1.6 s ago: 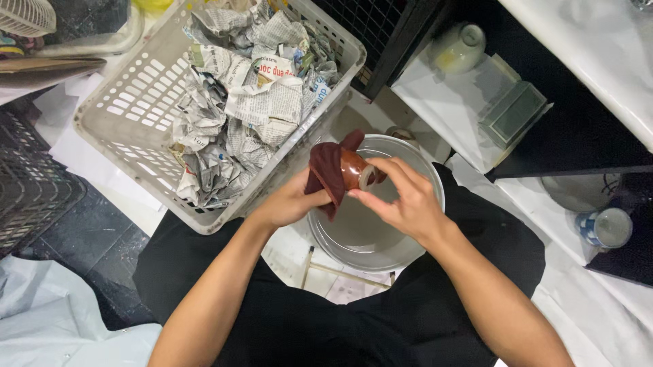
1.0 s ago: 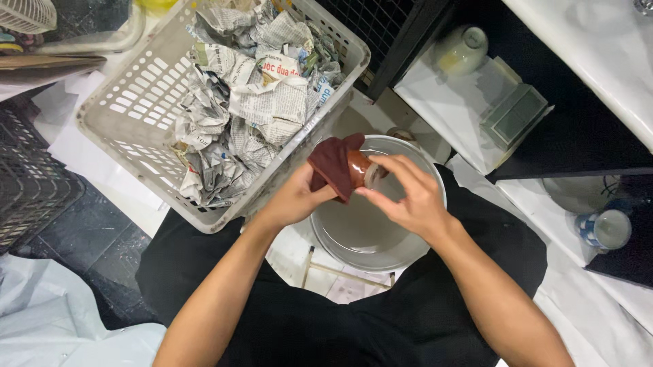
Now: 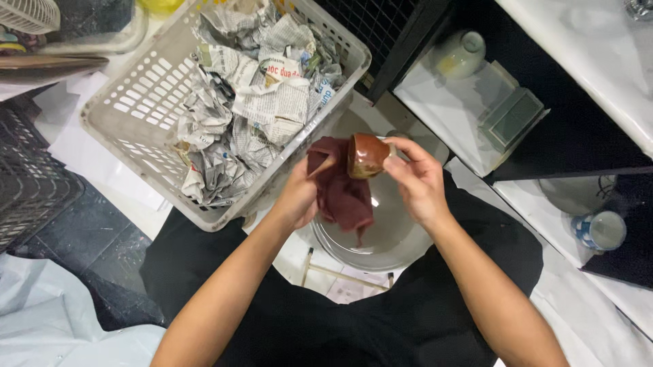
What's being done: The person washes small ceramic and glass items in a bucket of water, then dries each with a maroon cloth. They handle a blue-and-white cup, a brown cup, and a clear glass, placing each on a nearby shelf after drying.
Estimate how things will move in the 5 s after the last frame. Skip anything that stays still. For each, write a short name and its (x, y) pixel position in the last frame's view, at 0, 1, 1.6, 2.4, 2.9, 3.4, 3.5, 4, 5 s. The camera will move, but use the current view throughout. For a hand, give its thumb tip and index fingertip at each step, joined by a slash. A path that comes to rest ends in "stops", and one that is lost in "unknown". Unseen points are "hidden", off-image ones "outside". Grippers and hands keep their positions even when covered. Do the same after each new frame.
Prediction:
brown ceramic cup: (369, 156) (392, 141) (351, 170) (408, 180) (474, 204) (461, 115) (474, 98) (471, 91) (490, 73)
maroon cloth: (340, 189) (326, 162) (322, 165) (334, 186) (343, 206) (345, 202) (343, 200) (337, 199) (263, 169)
left hand: (330, 165)/(338, 148) (298, 151)/(313, 140) (335, 172)/(333, 157) (334, 174)/(353, 153) (350, 180)/(375, 177) (352, 172)/(373, 165) (352, 163)/(374, 158) (339, 149)/(370, 151) (237, 136)/(283, 145)
right hand: (382, 167)/(382, 140) (420, 140)/(389, 129) (364, 188)/(365, 156) (390, 205)/(414, 158) (494, 204)/(463, 195) (449, 123)/(477, 115) (453, 104)/(488, 90) (462, 96)/(487, 84) (298, 197)/(297, 160)

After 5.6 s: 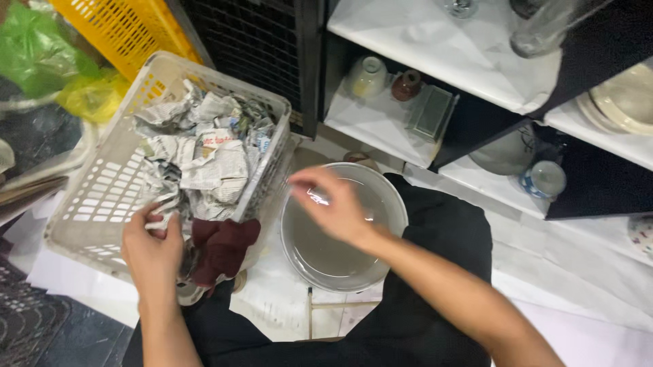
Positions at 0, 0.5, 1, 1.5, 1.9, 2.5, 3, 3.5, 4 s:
clear stemmed glass: (461, 7) (467, 18) (376, 143) (327, 208) (334, 217) (324, 234) (327, 231) stops
crumpled newspaper piece with red lettering: (165, 199) (205, 186) (197, 185) stops
left hand: (178, 215)/(161, 204) (331, 245)/(335, 235) (325, 246)/(326, 237) (317, 254)/(317, 242) (316, 261)/(315, 251) (329, 248)/(316, 241) (332, 236)/(328, 235) (330, 245)/(325, 228) (331, 235)/(329, 234)
right hand: (296, 194)/(294, 179) (447, 15)/outside unknown

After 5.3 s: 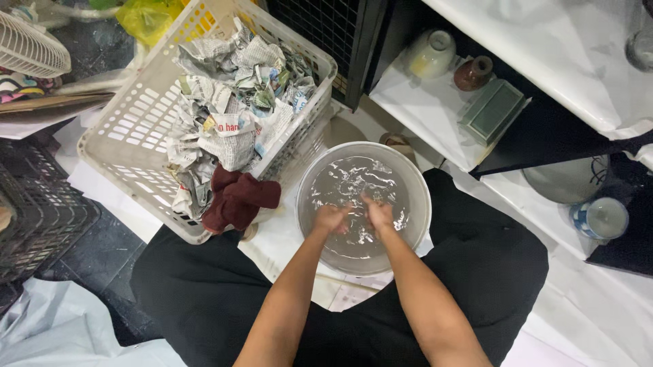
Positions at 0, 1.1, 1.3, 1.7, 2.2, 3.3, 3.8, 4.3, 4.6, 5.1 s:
clear stemmed glass: (357, 210) (348, 197) (347, 191) (348, 208) (349, 199) (348, 203) (363, 203) (362, 212) (360, 203) (362, 211)
left hand: (351, 204)/(344, 217) (342, 193)/(336, 189) (329, 184)/(336, 189) (332, 195)/(335, 195) (339, 205)/(340, 199) (335, 213)/(337, 200) (339, 226)/(343, 220) (333, 233)/(337, 219) (330, 233)/(335, 224) (332, 229)/(346, 216)
right hand: (364, 196)/(367, 204) (346, 202)/(351, 193) (342, 192)/(353, 182) (347, 209)/(356, 211) (347, 198)/(356, 189) (350, 200)/(361, 193) (359, 185)/(369, 196) (361, 197)/(365, 202) (362, 193)/(366, 203) (363, 201)/(365, 204)

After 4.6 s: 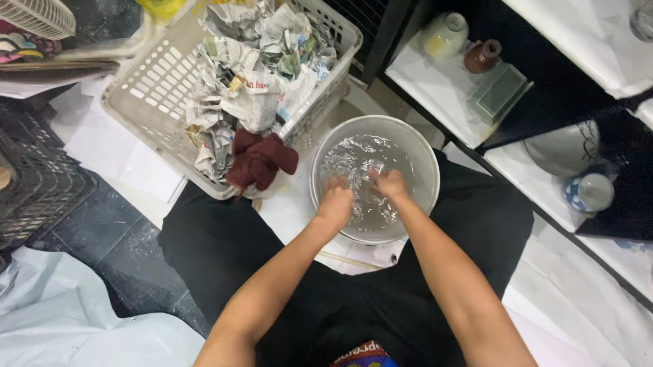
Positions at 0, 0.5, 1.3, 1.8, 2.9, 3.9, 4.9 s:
maroon cloth: (259, 160) (259, 160) (278, 167) (285, 136) (329, 127) (336, 150) (341, 157)
clear stemmed glass: (367, 181) (369, 189) (364, 173) (365, 155) (395, 90) (392, 100) (352, 129)
left hand: (342, 206)/(346, 198) (345, 201)/(358, 190) (276, 158)/(275, 130) (278, 104)/(280, 114) (316, 102)/(331, 96) (328, 137)/(345, 144) (344, 149)/(352, 134)
right hand: (369, 171)/(373, 181) (371, 179)/(372, 182) (358, 173)/(368, 178) (353, 156)/(356, 154) (378, 103)/(385, 89) (378, 110)/(389, 97) (374, 101)/(340, 117)

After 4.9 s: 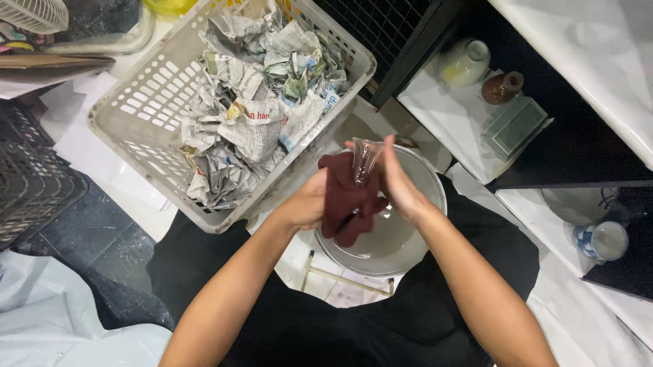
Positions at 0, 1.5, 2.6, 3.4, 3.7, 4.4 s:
maroon cloth: (349, 196) (347, 192) (331, 184) (315, 161) (316, 161) (330, 193)
clear stemmed glass: (363, 168) (349, 208) (337, 202) (341, 171) (358, 160) (361, 175)
left hand: (354, 194)/(363, 174) (360, 188)/(369, 181) (329, 161)/(336, 152) (299, 148)/(320, 136) (295, 145)/(316, 139) (332, 181)/(346, 169)
right hand: (391, 141)/(350, 148) (365, 181)/(375, 165) (350, 169)/(352, 157) (345, 194)/(352, 176) (363, 176)/(371, 164) (378, 179)/(385, 174)

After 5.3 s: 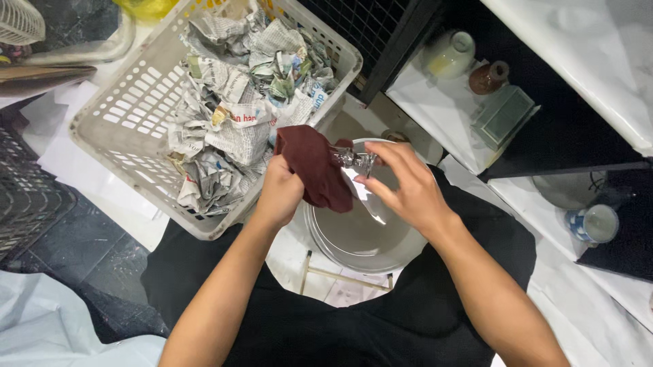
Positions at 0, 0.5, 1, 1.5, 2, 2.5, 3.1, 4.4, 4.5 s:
maroon cloth: (314, 166) (312, 157) (306, 155) (331, 157) (340, 175) (353, 177) (348, 187) (343, 184) (335, 180)
clear stemmed glass: (352, 160) (348, 170) (331, 191) (333, 198) (361, 163) (371, 164) (367, 159) (373, 181) (374, 174)
left hand: (318, 166)/(323, 161) (319, 169)/(321, 165) (312, 149)/(296, 129) (334, 167)/(339, 149) (344, 175)/(352, 164) (348, 211)/(363, 186) (353, 195)/(352, 197) (345, 189)/(349, 166) (338, 176)/(342, 158)
right hand: (358, 184)/(370, 141) (370, 166)/(358, 190) (323, 209)/(331, 200) (331, 209)/(339, 196) (346, 199)/(370, 157) (361, 188)/(365, 132) (358, 172)/(363, 143) (361, 197)/(367, 145) (362, 197)/(374, 142)

